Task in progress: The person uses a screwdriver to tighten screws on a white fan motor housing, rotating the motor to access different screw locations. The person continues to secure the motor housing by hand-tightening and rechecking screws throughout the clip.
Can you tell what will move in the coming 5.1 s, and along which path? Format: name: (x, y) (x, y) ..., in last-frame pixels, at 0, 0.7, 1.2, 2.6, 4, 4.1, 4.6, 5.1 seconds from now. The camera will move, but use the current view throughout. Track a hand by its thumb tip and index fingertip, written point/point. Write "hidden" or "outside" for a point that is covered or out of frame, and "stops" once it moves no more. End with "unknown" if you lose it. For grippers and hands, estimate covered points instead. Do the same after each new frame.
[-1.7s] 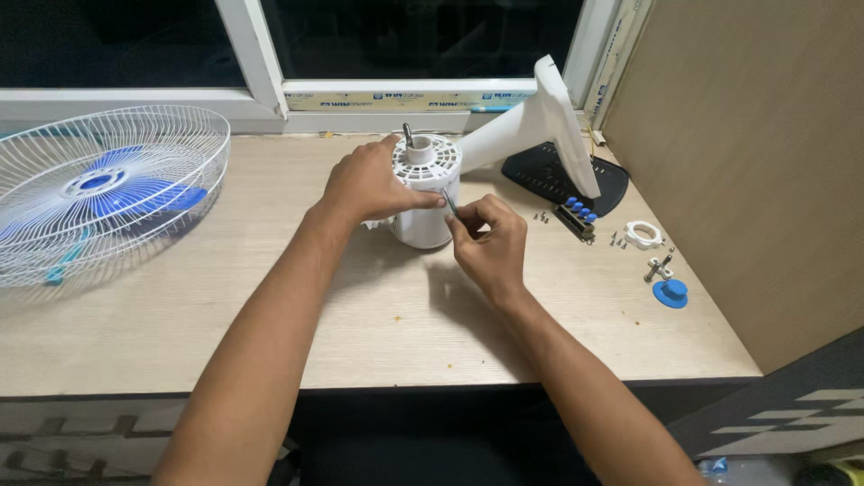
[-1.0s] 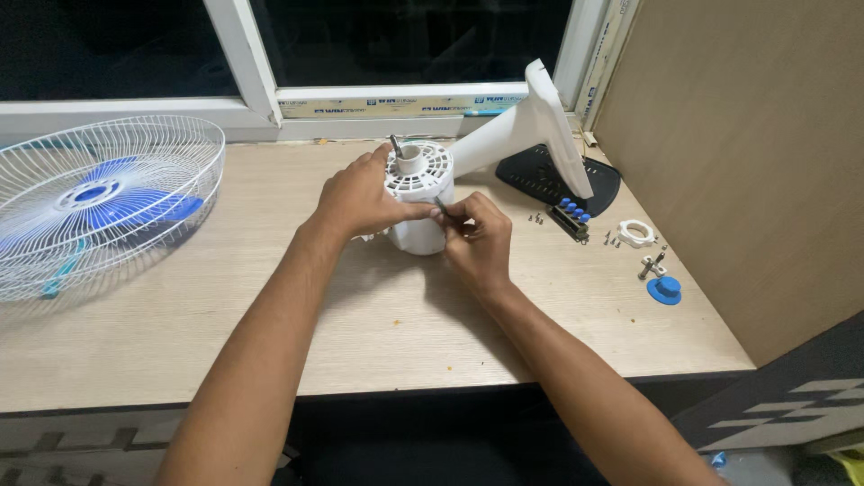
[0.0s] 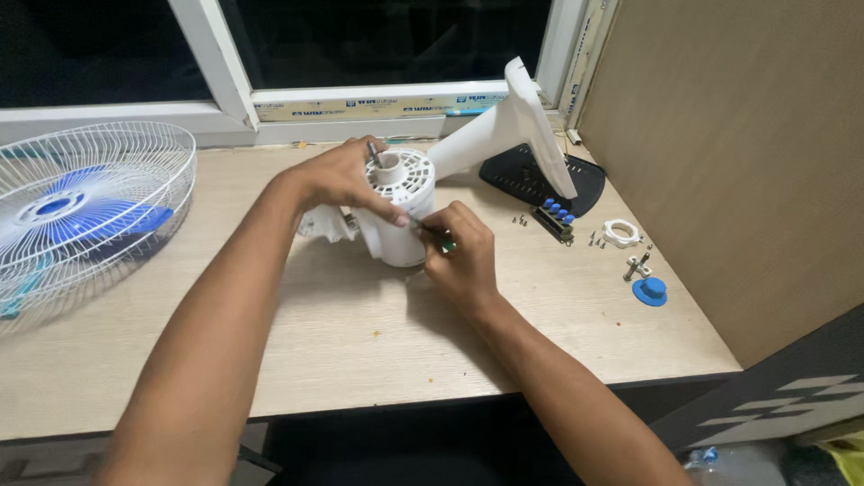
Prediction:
white fan motor housing: (398, 207) (367, 217) (385, 219) (374, 220) (389, 212) stops
green-handled screwdriver: (436, 236) (416, 219) (426, 213) (420, 244) (427, 233) stops
left hand: (398, 229)/(387, 151) (323, 255)/(358, 160) (340, 248)/(387, 160) (377, 254)/(348, 158) (397, 237)/(349, 192) (399, 240)/(348, 193) (397, 241)/(344, 203) (369, 174)/(354, 196)
right hand: (422, 231)/(424, 227) (409, 226)/(407, 213) (415, 215)/(414, 200) (415, 252)/(422, 252) (414, 229)/(421, 223) (413, 229)/(418, 224) (421, 228)/(432, 225) (425, 234)/(427, 230)

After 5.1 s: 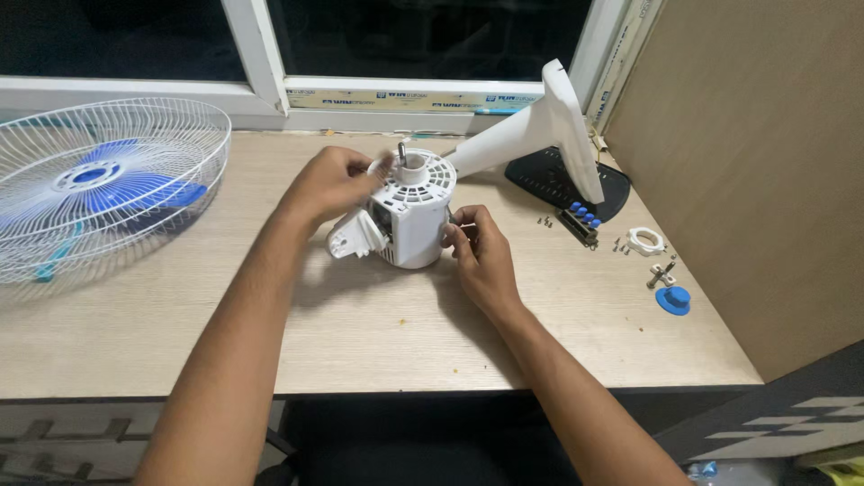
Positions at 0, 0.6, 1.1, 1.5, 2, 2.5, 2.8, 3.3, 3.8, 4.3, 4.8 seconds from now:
white fan motor housing: (412, 209) (410, 206) (415, 205) (419, 203) (415, 202) (418, 205) (415, 207) (419, 205) (432, 210) (432, 210) (424, 214)
green-handled screwdriver: (455, 225) (449, 233) (449, 227) (450, 222) (451, 215) (453, 220) (456, 222) (474, 209) (490, 249) (490, 259) (477, 252)
left hand: (400, 165)/(380, 186) (373, 216)/(392, 191) (384, 248)/(389, 178) (406, 265)/(398, 175) (405, 266)/(392, 171) (406, 269)/(396, 173) (412, 271)/(396, 169) (426, 261)/(395, 174) (421, 270)/(407, 164) (424, 266)/(414, 169) (422, 270)/(415, 170)
right hand: (450, 228)/(452, 224) (444, 235)/(443, 243) (436, 238)/(443, 237) (441, 228)/(446, 226) (444, 216)/(449, 221) (445, 225)/(451, 231) (450, 222)/(447, 227) (473, 209)/(474, 218) (483, 205)/(475, 236) (485, 220)/(471, 240) (449, 262)/(453, 262)

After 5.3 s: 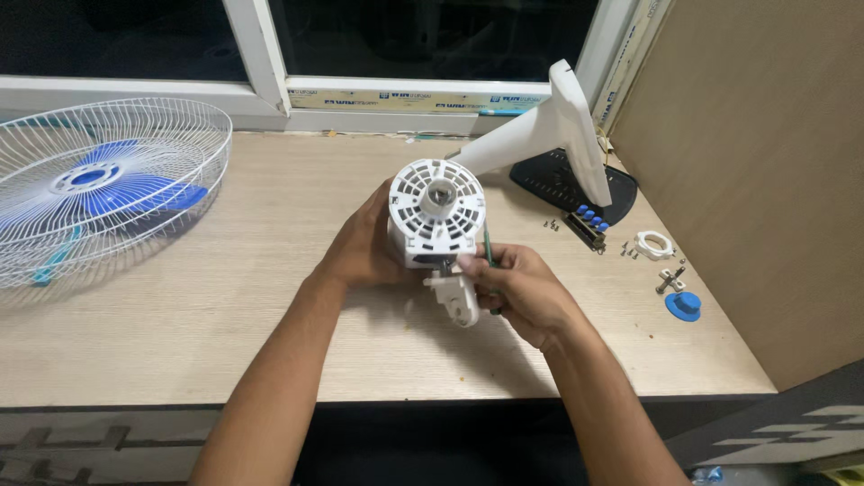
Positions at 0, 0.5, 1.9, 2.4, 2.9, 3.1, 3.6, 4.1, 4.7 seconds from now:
white fan motor housing: (436, 219) (427, 202) (422, 214) stops
green-handled screwdriver: (489, 257) (517, 241) (447, 253) (453, 244) (450, 238) (452, 239) (463, 236) (470, 240) (466, 247)
left hand: (429, 281)/(421, 175) (441, 276)/(391, 162) (437, 264)/(399, 174) (431, 269)/(400, 171) stops
right hand: (462, 261)/(457, 268) (494, 246)/(493, 217) (435, 261)/(432, 271) (444, 252)/(442, 265) (442, 248)/(448, 249) (435, 249)/(452, 246) (449, 250)/(458, 230) (455, 243)/(467, 228) (448, 256)/(458, 255)

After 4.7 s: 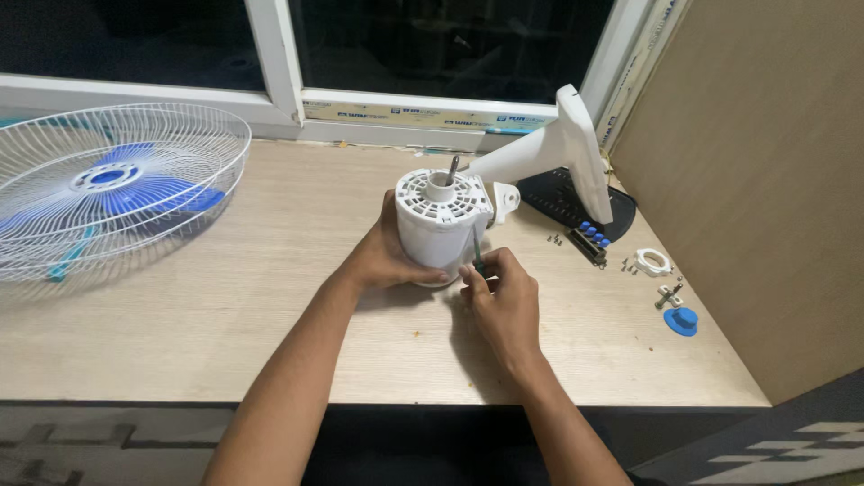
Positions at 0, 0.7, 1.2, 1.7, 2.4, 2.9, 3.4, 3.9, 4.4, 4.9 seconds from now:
white fan motor housing: (439, 224) (444, 224) (441, 222) (444, 223) (438, 221) (434, 227) (440, 226) (440, 220) (444, 219) (458, 218)
green-handled screwdriver: (479, 259) (489, 249) (483, 239) (499, 227) (498, 213) (482, 239) (497, 231) (458, 244) (453, 241) (520, 227)
left hand: (446, 283)/(417, 187) (448, 284)/(417, 188) (449, 278)/(416, 187) (448, 283)/(418, 187) (434, 233)/(405, 161) (443, 227)/(397, 180) (441, 248)/(420, 177) (457, 263)/(419, 179) (461, 258)/(414, 176) (446, 244)/(393, 160)
right hand: (462, 267)/(472, 267) (474, 250)/(480, 249) (469, 238)/(475, 242) (490, 229)/(497, 231) (497, 223)/(500, 213) (425, 270)/(482, 189) (455, 258)/(483, 192) (429, 256)/(435, 203) (441, 217)/(442, 195) (482, 225)/(494, 190)

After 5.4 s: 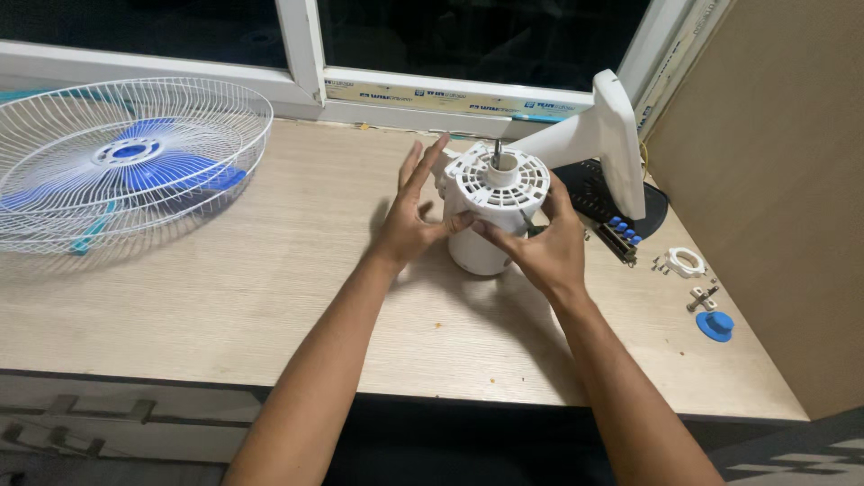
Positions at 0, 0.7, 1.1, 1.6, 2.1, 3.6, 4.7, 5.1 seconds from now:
white fan motor housing: (491, 209) (494, 211) (496, 211) (505, 212) (509, 213) (499, 206) (498, 212) (505, 212)
green-handled screwdriver: (532, 228) (541, 227) (557, 220) (528, 249) (520, 253) stops
left hand: (474, 222)/(440, 140) (479, 224)/(460, 179) (492, 233)/(437, 151) (483, 216)/(484, 198) (488, 210)/(487, 205) (493, 267)/(485, 221) (494, 274)/(482, 211) (507, 258)/(474, 179)
right hand: (475, 231)/(530, 168) (483, 233)/(519, 165) (507, 235)/(529, 181) (530, 263)/(524, 253) (521, 263)/(514, 256) (514, 256)/(496, 269) (513, 271)/(518, 273) (515, 273)/(517, 276)

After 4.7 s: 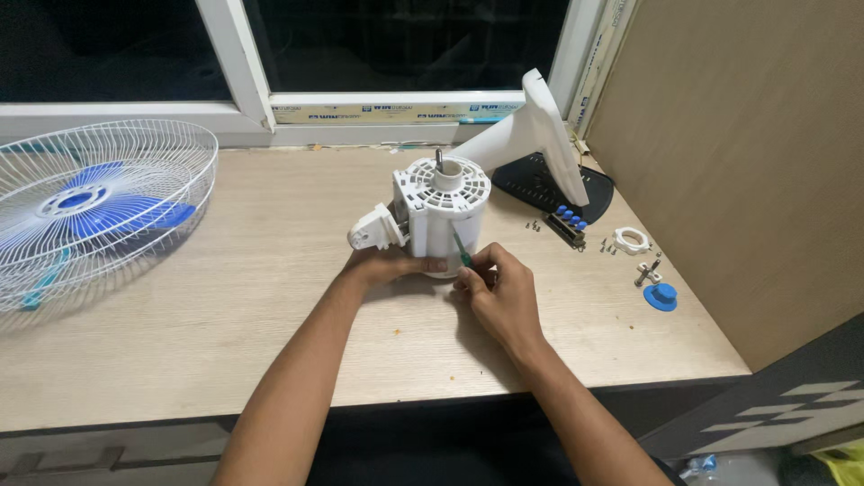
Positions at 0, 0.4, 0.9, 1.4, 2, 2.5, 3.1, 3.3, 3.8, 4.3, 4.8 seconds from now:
green-handled screwdriver: (464, 255) (467, 257) (478, 254) (479, 242) (498, 242) (489, 238) (483, 244) (482, 239) (489, 231) (494, 227) (494, 222)
left hand: (446, 274)/(431, 216) (453, 257)/(416, 186) (458, 254)/(437, 205) (460, 254)/(440, 206) (455, 249)/(433, 200) (447, 254)/(428, 193) (452, 274)/(429, 193) (451, 275)/(432, 194) (451, 271)/(435, 198) (452, 273)/(424, 189) (451, 274)/(423, 189)
right hand: (463, 269)/(468, 271) (464, 271)/(466, 273) (474, 267)/(475, 267) (475, 251)/(480, 255) (500, 254)/(499, 253) (490, 250)/(488, 243) (480, 256)/(483, 248) (485, 247)/(478, 235) (486, 243)/(488, 227) (495, 234)/(493, 220) (504, 238)/(497, 220)

